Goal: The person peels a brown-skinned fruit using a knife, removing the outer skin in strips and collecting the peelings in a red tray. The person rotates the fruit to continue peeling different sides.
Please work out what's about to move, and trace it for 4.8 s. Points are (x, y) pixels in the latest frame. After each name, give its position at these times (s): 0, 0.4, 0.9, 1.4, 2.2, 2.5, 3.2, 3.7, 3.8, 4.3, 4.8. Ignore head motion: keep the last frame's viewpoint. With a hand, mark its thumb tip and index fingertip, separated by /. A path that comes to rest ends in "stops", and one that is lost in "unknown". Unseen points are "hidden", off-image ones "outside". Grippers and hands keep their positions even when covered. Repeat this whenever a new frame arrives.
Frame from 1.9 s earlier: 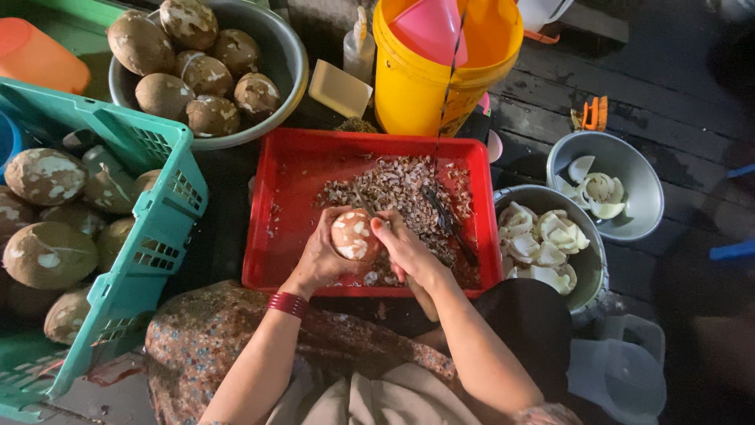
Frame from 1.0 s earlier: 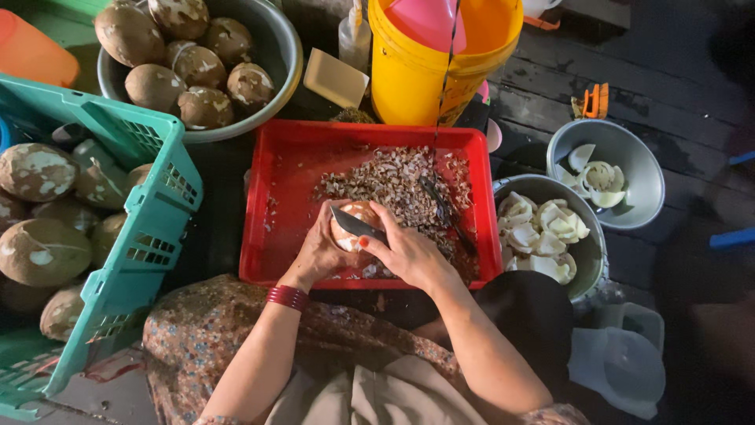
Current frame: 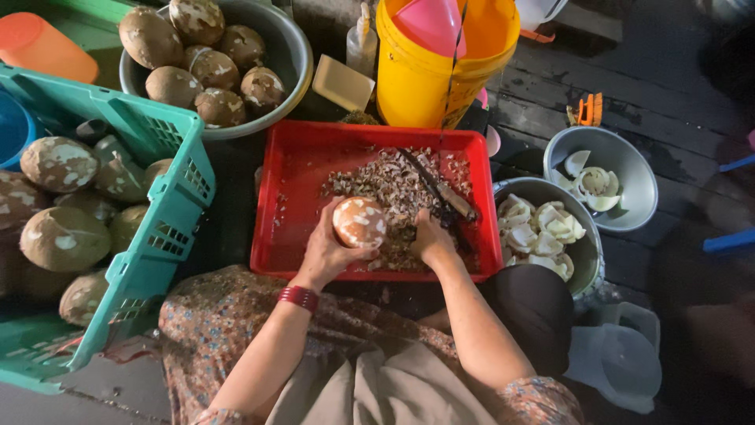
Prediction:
brown partly peeled coconut: (359, 223) (370, 233) (364, 236) (364, 231) (371, 236) (367, 238) (366, 235) (372, 237) (367, 235) (373, 240) (366, 236)
small metal peeling knife: hidden (401, 203) (374, 214) (375, 216) (376, 207) (375, 205) (376, 215) (386, 202) (367, 215) (385, 202) (373, 215)
left hand: (378, 256)/(342, 195) (383, 259)/(357, 201) (383, 265)/(354, 209) (381, 256)/(356, 212) (385, 259)/(364, 211) (382, 261)/(366, 210) (387, 254)/(360, 204) (387, 256)/(368, 211) (387, 255)/(371, 212) (377, 262)/(373, 212) (382, 253)/(367, 207)
right hand: (412, 229)/(419, 213) (406, 218)/(411, 206) (387, 228)/(382, 218) (376, 223)/(369, 219) (370, 208)/(359, 208) (376, 214)/(366, 210) (380, 225)/(376, 222) (381, 220)/(371, 219) (377, 220)/(375, 210) (388, 210)/(377, 206) (374, 223)/(375, 214)

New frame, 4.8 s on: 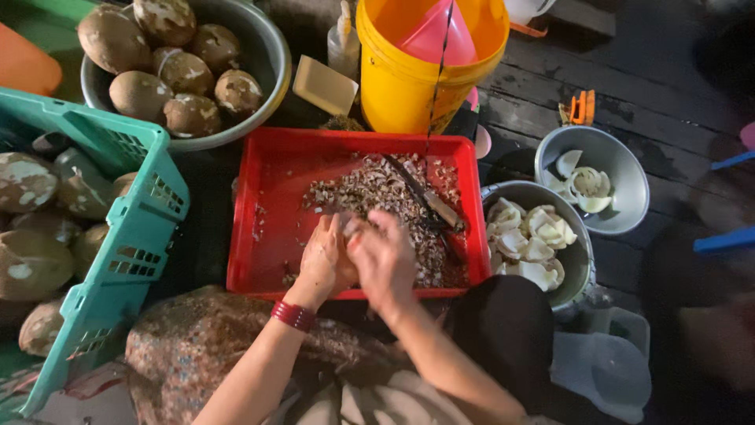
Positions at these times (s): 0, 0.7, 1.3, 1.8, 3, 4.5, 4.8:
small metal peeling knife: (357, 226) (371, 213) (336, 237) (363, 218) (352, 226) (338, 236) (373, 217)
left hand: (368, 262)/(352, 215) (366, 266)/(333, 209) (372, 262)/(360, 224) (369, 271)/(351, 223) (363, 258)/(348, 219) (368, 259)/(348, 221) (357, 273)/(347, 224)
right hand: (359, 234)/(360, 223) (378, 220)/(365, 218) (353, 234)/(353, 221) (358, 220)/(346, 227) (355, 233)/(356, 222) (353, 251)/(356, 244) (376, 221)/(364, 217)

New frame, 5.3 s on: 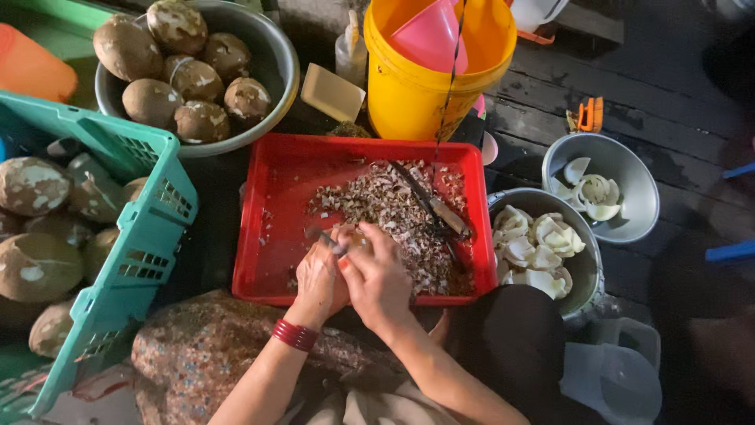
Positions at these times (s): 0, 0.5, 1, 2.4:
small metal peeling knife: (335, 247) (362, 219) (365, 220) (370, 220)
left hand: (357, 257)/(347, 224) (358, 256)/(347, 221) (367, 269)/(349, 224) (360, 280)/(346, 224)
right hand: (346, 249)/(349, 234) (363, 232)/(360, 233) (367, 229)/(361, 216) (376, 232)/(365, 228)

